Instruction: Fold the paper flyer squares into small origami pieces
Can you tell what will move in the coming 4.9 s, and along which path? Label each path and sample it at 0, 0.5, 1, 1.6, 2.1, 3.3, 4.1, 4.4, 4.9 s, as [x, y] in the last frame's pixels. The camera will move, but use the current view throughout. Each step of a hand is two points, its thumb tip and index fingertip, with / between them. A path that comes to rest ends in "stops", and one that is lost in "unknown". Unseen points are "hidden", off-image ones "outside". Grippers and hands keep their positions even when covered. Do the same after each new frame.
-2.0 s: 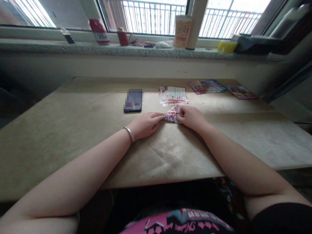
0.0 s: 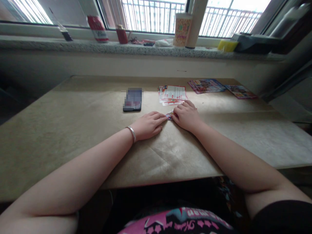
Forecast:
left hand: [163, 127]/[169, 119] [162, 127]/[167, 120] [162, 126]/[167, 120] [160, 124]/[164, 122] [159, 123]/[162, 122] [164, 127]/[166, 121] stops
right hand: [172, 115]/[175, 115] [171, 115]/[174, 116] [171, 115]/[174, 116] [171, 115]/[174, 116] [171, 115]/[175, 116] [172, 115]/[174, 115] [171, 120]/[173, 118] [173, 117]/[169, 119] [173, 117]/[169, 120]

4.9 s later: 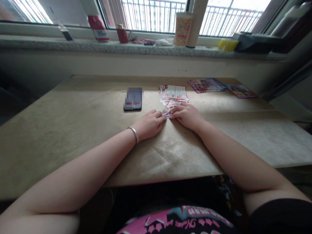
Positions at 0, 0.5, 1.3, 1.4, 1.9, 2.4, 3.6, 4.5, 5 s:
left hand: [162, 124]/[166, 121] [161, 124]/[166, 120] [162, 124]/[166, 121] [163, 124]/[166, 121] [162, 121]/[163, 118] [162, 118]/[161, 119] [159, 114]/[157, 116] [163, 117]/[160, 119] [161, 118]/[159, 119]
right hand: [173, 116]/[169, 119] [184, 114]/[181, 117] [193, 113]/[188, 115] [192, 111]/[189, 114] [175, 117]/[174, 117] [168, 118]/[167, 119] [184, 111]/[181, 113] [172, 116]/[170, 118] [176, 116]/[174, 117]

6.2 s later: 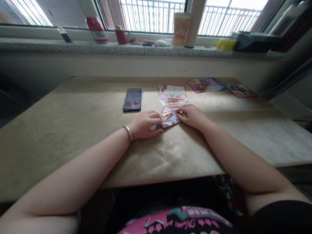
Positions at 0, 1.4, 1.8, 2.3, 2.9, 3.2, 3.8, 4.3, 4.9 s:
left hand: [163, 129]/[162, 129] [163, 124]/[163, 112] [152, 110]/[156, 105] [156, 122]/[157, 112] [162, 128]/[158, 113] [168, 130]/[165, 113] [165, 132]/[161, 113] [169, 131]/[165, 120] [172, 128]/[169, 117]
right hand: [177, 115]/[174, 114] [176, 126]/[172, 115] [176, 125]/[171, 115] [177, 119]/[177, 111] [171, 132]/[169, 112] [169, 133]/[167, 112] [178, 124]/[175, 112] [180, 128]/[173, 117] [179, 123]/[176, 123]

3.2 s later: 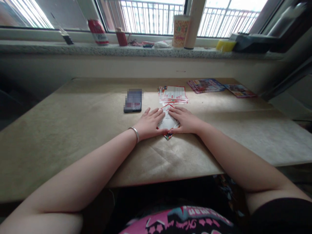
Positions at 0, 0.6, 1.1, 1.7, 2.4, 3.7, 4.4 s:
partly folded red-and-white flyer square: [168, 121] [169, 120] [169, 119] [169, 116] [170, 115] stops
left hand: [168, 130]/[166, 114] [165, 132]/[162, 113] [170, 131]/[166, 120] [172, 128]/[170, 117] [173, 130]/[172, 118] [169, 126]/[170, 118] [171, 126]/[170, 120]
right hand: [169, 133]/[168, 112] [178, 124]/[175, 113] [180, 128]/[174, 117] [180, 124]/[177, 123] [177, 116]/[178, 116] [179, 112]/[180, 102] [178, 112]/[179, 109]

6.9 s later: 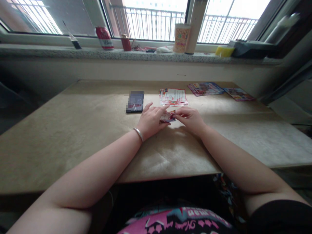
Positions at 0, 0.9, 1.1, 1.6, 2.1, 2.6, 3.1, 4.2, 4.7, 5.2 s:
partly folded red-and-white flyer square: [168, 116] [168, 111] [167, 111] [169, 110] [169, 108] [170, 108] [170, 109] stops
left hand: [169, 123]/[169, 107] [170, 116]/[167, 112] [169, 115]/[166, 112] [169, 113]/[168, 112] [166, 113]/[166, 114] [166, 113]/[165, 114] [169, 115]/[165, 117] [169, 117]/[166, 121] stops

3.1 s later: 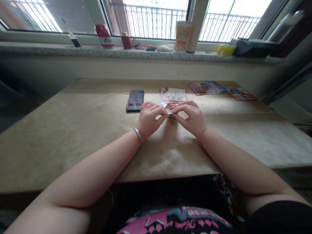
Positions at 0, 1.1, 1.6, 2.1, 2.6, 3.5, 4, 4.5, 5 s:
left hand: [169, 114]/[166, 116] [169, 116]/[166, 120] [169, 116]/[165, 120] [168, 116]/[165, 120] [167, 116]/[164, 119] [168, 116]/[165, 119] [162, 114]/[165, 116] [161, 117]/[168, 120] [169, 123]/[169, 120]
right hand: [174, 114]/[174, 114] [173, 116]/[172, 118] [175, 115]/[174, 116] [176, 115]/[175, 115] [176, 115]/[175, 116] [177, 115]/[176, 116] [180, 110]/[181, 107] [180, 109]/[180, 109] [181, 116]/[179, 117]

